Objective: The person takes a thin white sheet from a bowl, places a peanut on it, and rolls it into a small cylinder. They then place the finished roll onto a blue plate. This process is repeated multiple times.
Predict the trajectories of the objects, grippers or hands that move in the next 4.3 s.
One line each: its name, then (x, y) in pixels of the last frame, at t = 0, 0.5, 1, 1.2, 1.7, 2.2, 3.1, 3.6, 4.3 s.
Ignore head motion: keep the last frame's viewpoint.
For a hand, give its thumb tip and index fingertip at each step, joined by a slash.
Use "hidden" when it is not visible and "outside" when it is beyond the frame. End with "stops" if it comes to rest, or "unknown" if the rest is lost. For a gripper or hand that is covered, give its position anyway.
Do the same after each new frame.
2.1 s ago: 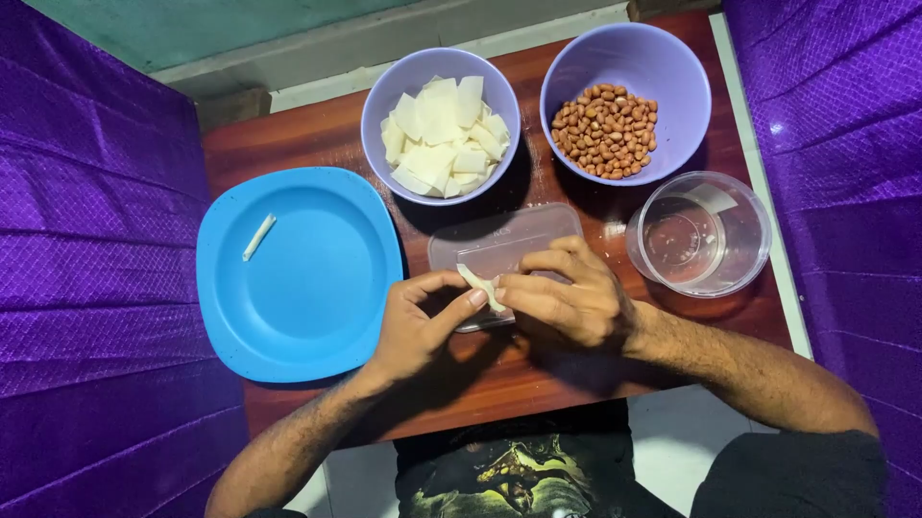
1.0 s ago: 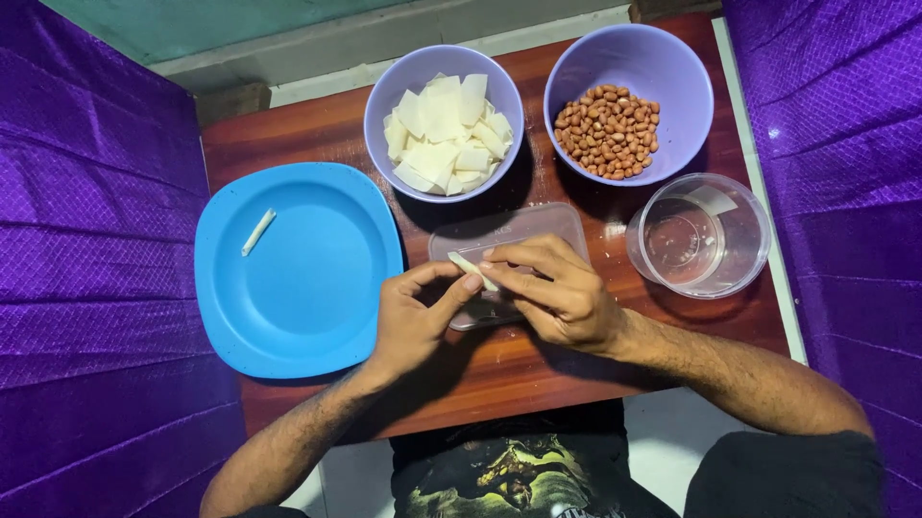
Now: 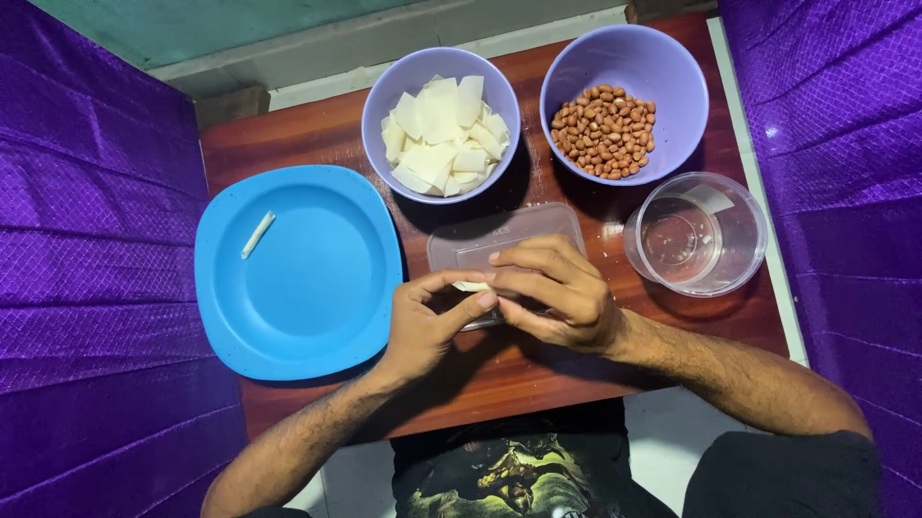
right hand: (494, 294)/(490, 282) (501, 290)/(496, 287) (496, 295)/(494, 281) (498, 294)/(497, 275) (504, 295)/(498, 280) (498, 293)/(504, 277) (514, 283)/(521, 244) (511, 277)/(515, 250) (506, 284)/(508, 264)

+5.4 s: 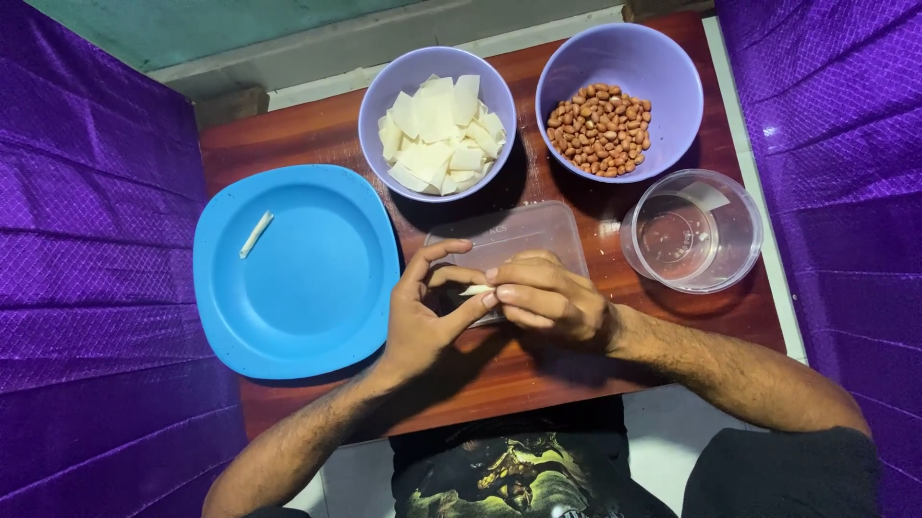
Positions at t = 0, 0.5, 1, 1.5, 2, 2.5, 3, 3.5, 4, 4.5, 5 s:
small rolled white sheet: (483, 291) (495, 276) (494, 280) (494, 281) (491, 286) (494, 281) (494, 287) (493, 289) (499, 276) (499, 277) (495, 284)
left hand: (494, 297)/(467, 244) (485, 286)/(472, 281) (487, 291)/(451, 278) (480, 293)/(451, 264) (483, 293)/(456, 267) (486, 296)/(455, 264) (483, 291)/(461, 269) (483, 297)/(461, 254) (484, 294)/(456, 258) (477, 291)/(454, 262) (492, 299)/(486, 283)
right hand: (496, 305)/(496, 292) (505, 279)/(526, 259) (503, 284)/(521, 264) (503, 285)/(521, 261) (503, 289)/(515, 267) (503, 283)/(520, 266) (508, 299)/(506, 307) (511, 300)/(513, 306) (507, 279)/(527, 261) (505, 280)/(526, 254) (500, 292)/(520, 232)

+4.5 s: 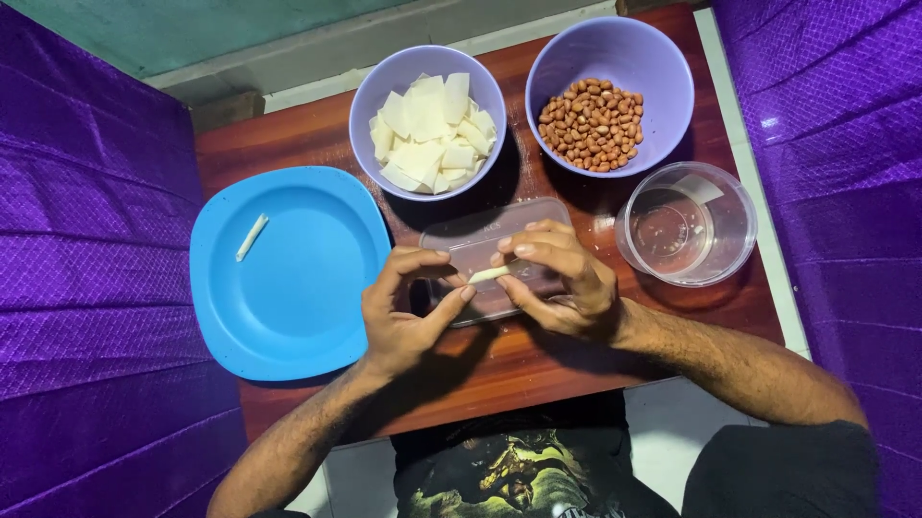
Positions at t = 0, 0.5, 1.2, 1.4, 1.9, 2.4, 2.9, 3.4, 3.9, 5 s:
small rolled white sheet: (490, 273) (487, 281) (467, 282) stops
left hand: (469, 287)/(446, 259) (484, 296)/(477, 280) stops
right hand: (497, 276)/(515, 251) (492, 288)/(510, 228) (504, 278)/(518, 220) (499, 284)/(517, 224) (503, 278)/(519, 220) (497, 280)/(513, 215) (499, 282)/(510, 252) (503, 292)/(504, 279) (495, 282)/(500, 269) (494, 282)/(502, 252)

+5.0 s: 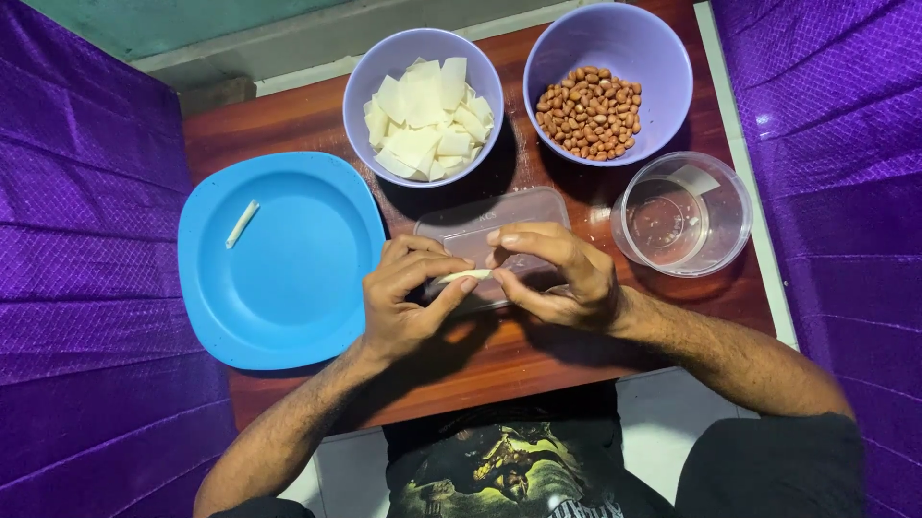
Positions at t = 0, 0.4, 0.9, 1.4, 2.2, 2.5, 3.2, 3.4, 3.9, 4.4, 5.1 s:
small rolled white sheet: (464, 275) (462, 277) (460, 278) (454, 288) (446, 281) (389, 312) (234, 232) stops
left hand: (472, 279)/(470, 268) (473, 281)/(469, 267) (465, 282)/(448, 251) (475, 288)/(453, 238) (441, 283)/(435, 269) (378, 322)/(374, 313) (220, 256)/(200, 247) (226, 252)/(202, 240) (221, 248)/(204, 243) (222, 250)/(206, 243) (226, 246)/(210, 235)
right hand: (492, 270)/(501, 239) (492, 268)/(496, 240) (488, 280)/(494, 242) (474, 303)/(470, 290) (451, 275)/(436, 226) (406, 312)/(372, 264) (257, 219)/(233, 212) (256, 224)/(236, 216) (250, 220)/(236, 218) (256, 215)/(237, 213) (260, 221)/(239, 216)

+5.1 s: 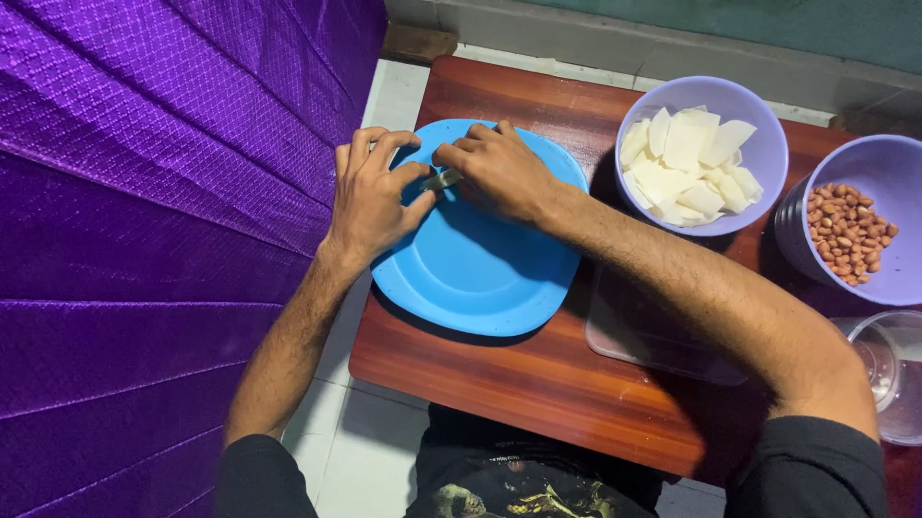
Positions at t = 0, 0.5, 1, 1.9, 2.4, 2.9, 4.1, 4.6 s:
left hand: (429, 190)/(426, 175) (429, 187)/(428, 170) (556, 174)/(546, 172) (650, 127)/(648, 131) (671, 114)/(676, 112) (639, 162)/(661, 144) (673, 129)/(694, 96) (633, 145)/(705, 110)
right hand: (459, 180)/(451, 169) (461, 184)/(451, 162) (692, 163)/(681, 127) (698, 179)/(701, 169) (766, 122)/(745, 121) (773, 151)/(718, 119) (755, 127)/(735, 105) (693, 149)/(702, 141)

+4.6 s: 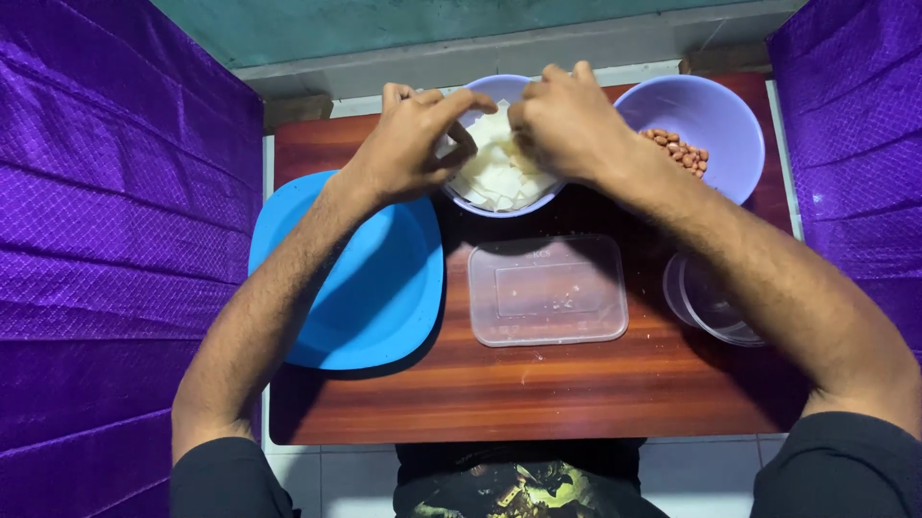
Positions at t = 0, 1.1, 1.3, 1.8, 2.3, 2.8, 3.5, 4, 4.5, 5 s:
thin white square sheet: (504, 137) (527, 159) (547, 188) (557, 245) (554, 261) (555, 278) (535, 298) (542, 295) stops
left hand: (448, 157)/(488, 111) (517, 159)/(505, 121) (534, 209)/(526, 163) (546, 257)/(549, 243) (542, 264)/(551, 233) (543, 286)/(543, 203) (540, 344)/(541, 320) (545, 355)/(545, 313) (548, 362)/(550, 312) (539, 351)/(542, 316)
right hand: (515, 141)/(523, 131) (536, 162)/(528, 151) (554, 179)/(551, 180) (566, 252)/(557, 240) (567, 279)/(555, 280) (556, 265)/(554, 272) (547, 307)/(540, 288) (553, 304)/(563, 296) (553, 308)/(560, 304) (543, 318)/(548, 299)

